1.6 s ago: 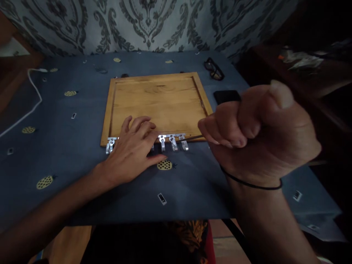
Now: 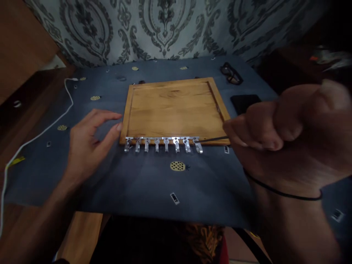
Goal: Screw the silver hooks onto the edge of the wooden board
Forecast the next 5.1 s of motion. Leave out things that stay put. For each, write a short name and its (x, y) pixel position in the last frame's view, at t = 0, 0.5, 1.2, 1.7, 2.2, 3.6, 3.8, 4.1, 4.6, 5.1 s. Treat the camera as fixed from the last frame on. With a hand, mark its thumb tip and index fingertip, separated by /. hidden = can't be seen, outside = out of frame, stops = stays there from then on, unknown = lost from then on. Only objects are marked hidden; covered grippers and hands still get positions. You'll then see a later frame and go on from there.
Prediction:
yellow and black screwdriver: (221, 138) (155, 224) (136, 186) (169, 150) (207, 111) hidden hidden (123, 72) (158, 97) (185, 113)
left hand: (123, 124)/(125, 119) (148, 249)/(165, 227) (123, 201)/(140, 191) unknown

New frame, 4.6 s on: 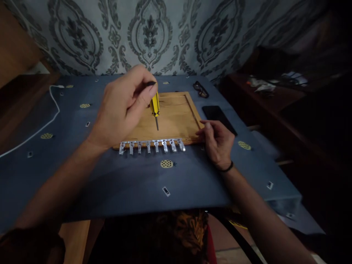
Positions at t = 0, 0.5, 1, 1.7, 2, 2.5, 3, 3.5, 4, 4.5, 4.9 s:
yellow and black screwdriver: (155, 108) (172, 119) (180, 122) (164, 111) (163, 112) (146, 124) (151, 125) (155, 123) (161, 114) (175, 123) (175, 122)
left hand: (168, 87)/(155, 97) (176, 107)/(173, 110) (178, 112)/(183, 112) (161, 102)/(157, 100) (162, 105)/(157, 104) (140, 124)/(135, 124) (146, 126)/(145, 126) (152, 125)/(149, 126) (165, 106)/(154, 105) (178, 114)/(171, 113) (177, 116)/(171, 114)
right hand: (205, 122)/(198, 124) (201, 125)/(193, 126) (198, 129)/(190, 129) (204, 128)/(195, 129) (210, 125)/(201, 126) (226, 125)/(233, 116) (214, 132)/(230, 120) (213, 132)/(229, 121) (216, 131)/(231, 118) (216, 136)/(212, 134) (217, 136)/(213, 133)

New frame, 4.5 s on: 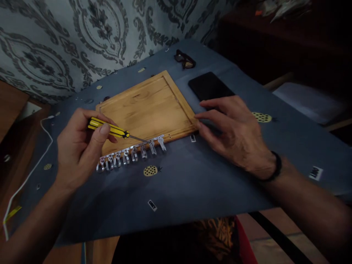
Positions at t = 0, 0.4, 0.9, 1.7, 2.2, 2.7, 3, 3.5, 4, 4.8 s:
yellow and black screwdriver: (118, 132) (120, 131) (124, 131) (129, 129) (143, 134) (147, 133) (147, 133) (145, 133) (113, 122) (121, 109)
left hand: (112, 123)/(111, 121) (115, 124)/(112, 122) (120, 126)/(117, 123) (135, 112)/(124, 113) (145, 84)/(136, 126) (157, 74)/(129, 119) (152, 71)/(127, 117) (155, 76)/(127, 117) (101, 94)/(94, 109) (115, 101)/(108, 98)
right hand: (196, 123)/(193, 121) (198, 122)/(194, 119) (198, 124)/(195, 118) (196, 124)/(193, 121) (196, 124)/(193, 122) (195, 124)/(193, 123) (196, 124)/(193, 123) (196, 124)/(193, 124) (196, 123)/(194, 122) (207, 113)/(205, 113)

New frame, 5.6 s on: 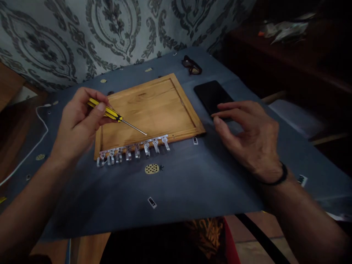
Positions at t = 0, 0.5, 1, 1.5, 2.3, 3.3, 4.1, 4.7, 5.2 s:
yellow and black screwdriver: (113, 115) (128, 123) (132, 125) (137, 127) (135, 122) (142, 127) (168, 136) (169, 136) (139, 110)
left hand: (116, 107)/(107, 102) (123, 117)/(122, 112) (129, 118)/(128, 117) (131, 124)/(135, 118) (132, 120)/(133, 106) (140, 114)/(145, 113) (181, 89)/(156, 119) (186, 81)/(155, 116) (123, 46)/(115, 98)

